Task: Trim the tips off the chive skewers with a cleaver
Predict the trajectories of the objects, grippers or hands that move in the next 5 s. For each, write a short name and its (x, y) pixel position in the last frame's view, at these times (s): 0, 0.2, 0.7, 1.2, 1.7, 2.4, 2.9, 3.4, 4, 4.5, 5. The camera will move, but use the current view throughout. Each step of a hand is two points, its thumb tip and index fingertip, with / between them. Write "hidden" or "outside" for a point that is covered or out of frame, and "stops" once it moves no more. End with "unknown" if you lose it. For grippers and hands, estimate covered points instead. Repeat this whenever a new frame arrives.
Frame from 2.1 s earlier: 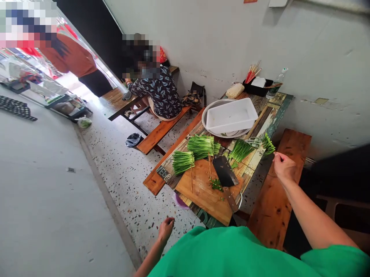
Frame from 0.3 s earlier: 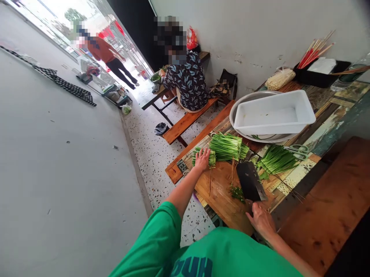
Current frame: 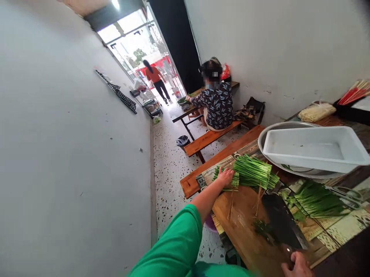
cleaver: (284, 227) (288, 230) (301, 241) (274, 260) (264, 260) (263, 258) (263, 259) (261, 250) (274, 237) (261, 250) (260, 257)
chive skewer: (227, 178) (228, 180) (209, 191) (239, 251) (236, 245) (236, 247) (237, 248) (240, 249) (248, 239) (250, 242) (249, 244)
left hand: (233, 183)/(235, 174) (231, 190)/(233, 173) (220, 204)/(211, 182) (260, 265)/(247, 239) (254, 255)/(248, 234) (253, 255)/(248, 236) (253, 254)/(248, 236) (257, 256)/(247, 234) (265, 248)/(250, 224) (249, 263)/(235, 233) (248, 267)/(240, 241)

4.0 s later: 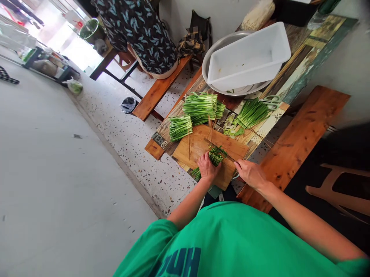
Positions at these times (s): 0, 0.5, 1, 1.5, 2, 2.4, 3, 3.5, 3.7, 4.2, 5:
cleaver: (223, 152) (213, 166) (210, 172) (234, 157) (253, 143) (256, 139) (236, 155) (223, 162) (216, 167) (216, 164) (215, 161)
chive skewer: (208, 163) (209, 164) (207, 166) (205, 163) (214, 163) (215, 158) (215, 160) (209, 165) stops
left hand: (219, 163)/(208, 153) (210, 177)/(197, 164) (208, 179)/(200, 167) (226, 162)/(226, 164) (225, 171)/(230, 168) (222, 176)/(223, 175) (218, 169)/(209, 151) (213, 172)/(202, 158) (213, 169)/(204, 158) (214, 167)/(208, 158) (213, 167)/(208, 157)
right hand: (234, 163)/(238, 167) (227, 177)/(232, 182) (226, 183)/(230, 187) (247, 169)/(251, 176) (264, 160)/(268, 168) (266, 156)/(269, 164) (248, 166)/(253, 174) (237, 174)/(241, 179) (231, 178)/(235, 181) (231, 177)/(233, 180) (230, 173)/(231, 176)

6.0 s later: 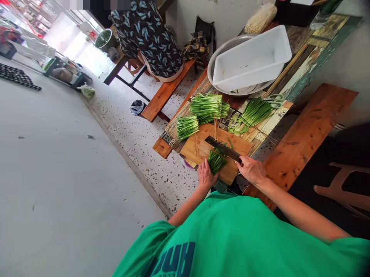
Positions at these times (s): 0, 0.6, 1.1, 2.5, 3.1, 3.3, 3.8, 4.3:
cleaver: (224, 150) (245, 147) (230, 146) stops
chive skewer: (215, 162) (208, 161) (201, 152) (267, 100) (262, 108) (259, 109) (256, 110) (256, 110)
left hand: (217, 172)/(206, 158) (211, 172)/(201, 155) (201, 161)/(201, 152) (259, 124)/(256, 103) (217, 145)/(216, 135) (214, 148)/(212, 139) (192, 141)/(191, 133) (195, 134)/(193, 113)
right hand: (237, 162)/(239, 162) (256, 162)/(260, 153) (233, 158)/(234, 148) (269, 139)/(262, 147) (269, 128)/(263, 129) (263, 130)/(261, 133) (253, 138)/(256, 137) (241, 163)/(241, 159)

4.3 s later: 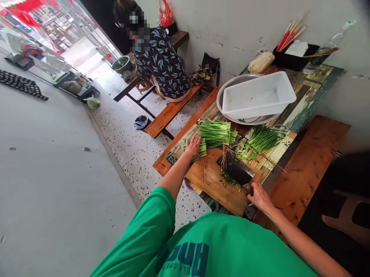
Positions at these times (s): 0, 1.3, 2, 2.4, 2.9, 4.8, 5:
cleaver: (238, 173) (237, 188) (235, 183) (234, 187) (235, 187) (250, 164) (245, 165)
chive skewer: (195, 147) (187, 171) (220, 189) (217, 193) (218, 193) (223, 199) (226, 192)
left hand: (202, 157)/(201, 137) (194, 177)/(182, 158) (228, 189)/(220, 178) (227, 191)/(221, 179) (228, 190)/(222, 180) (213, 186)/(212, 190) (213, 190)/(217, 195)
right hand: (250, 193)/(250, 188) (254, 201)/(250, 196) (251, 196)/(251, 196) (252, 202)/(250, 201) (252, 203)/(250, 202) (266, 183)/(269, 189) (263, 185)/(265, 190)

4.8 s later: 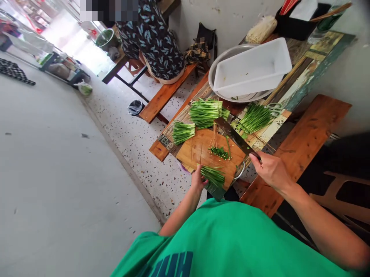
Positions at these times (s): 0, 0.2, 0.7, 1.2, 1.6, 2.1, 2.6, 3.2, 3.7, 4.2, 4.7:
cleaver: (236, 138) (231, 141) (233, 154) (237, 153) (234, 156) (223, 168) (224, 168) (223, 167) (224, 166) (225, 166) (220, 162)
chive skewer: (213, 176) (216, 170) (219, 168) (221, 164) (217, 169) (215, 172) (214, 172) (214, 173) (214, 173) (215, 172) (215, 169)
left hand: (203, 165)/(202, 168) (203, 168)/(207, 173) (218, 186)/(211, 170) (218, 176)/(220, 156) (220, 182)/(209, 162) (220, 175)/(211, 162) stops
right hand: (249, 156)/(253, 163) (246, 158)/(249, 164) (246, 167)/(249, 174) (250, 169)/(252, 176) (247, 171)/(250, 178) (241, 179)/(243, 182) (241, 179)/(243, 183) (240, 178)/(242, 181) (240, 177)/(243, 180) (241, 177)/(244, 180) (235, 171)/(237, 174)

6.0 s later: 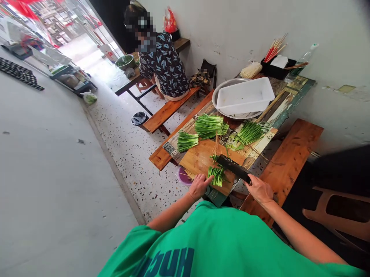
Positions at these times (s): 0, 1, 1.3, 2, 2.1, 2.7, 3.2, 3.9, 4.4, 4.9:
cleaver: (234, 168) (229, 159) (231, 159) (236, 149) (236, 149) (236, 149) (236, 149) (231, 156) (234, 160) (219, 170)
chive skewer: (216, 176) (203, 166) (212, 158) (256, 132) (260, 130) (250, 132) stops
chive skewer: (187, 141) (187, 141) (187, 141) (187, 141) (187, 141) (187, 141) (187, 139) (188, 140) (189, 160) (207, 177)
left hand: (207, 182)/(213, 177) (194, 166)/(191, 171) (206, 158)/(202, 164) (250, 131)/(246, 138) (252, 131)/(250, 136) (247, 140)/(245, 140) (198, 147)/(200, 137) (193, 147)/(195, 135) (199, 166)/(192, 153) (217, 176)/(208, 167)
right hand: (245, 180)/(248, 176) (234, 173)/(239, 165) (233, 176)/(236, 167) (247, 157)/(240, 160) (255, 155)/(248, 157) (260, 152)/(256, 154) (253, 157)/(253, 156) (244, 182)/(246, 168) (246, 188)/(249, 176) (236, 186)/(233, 181)

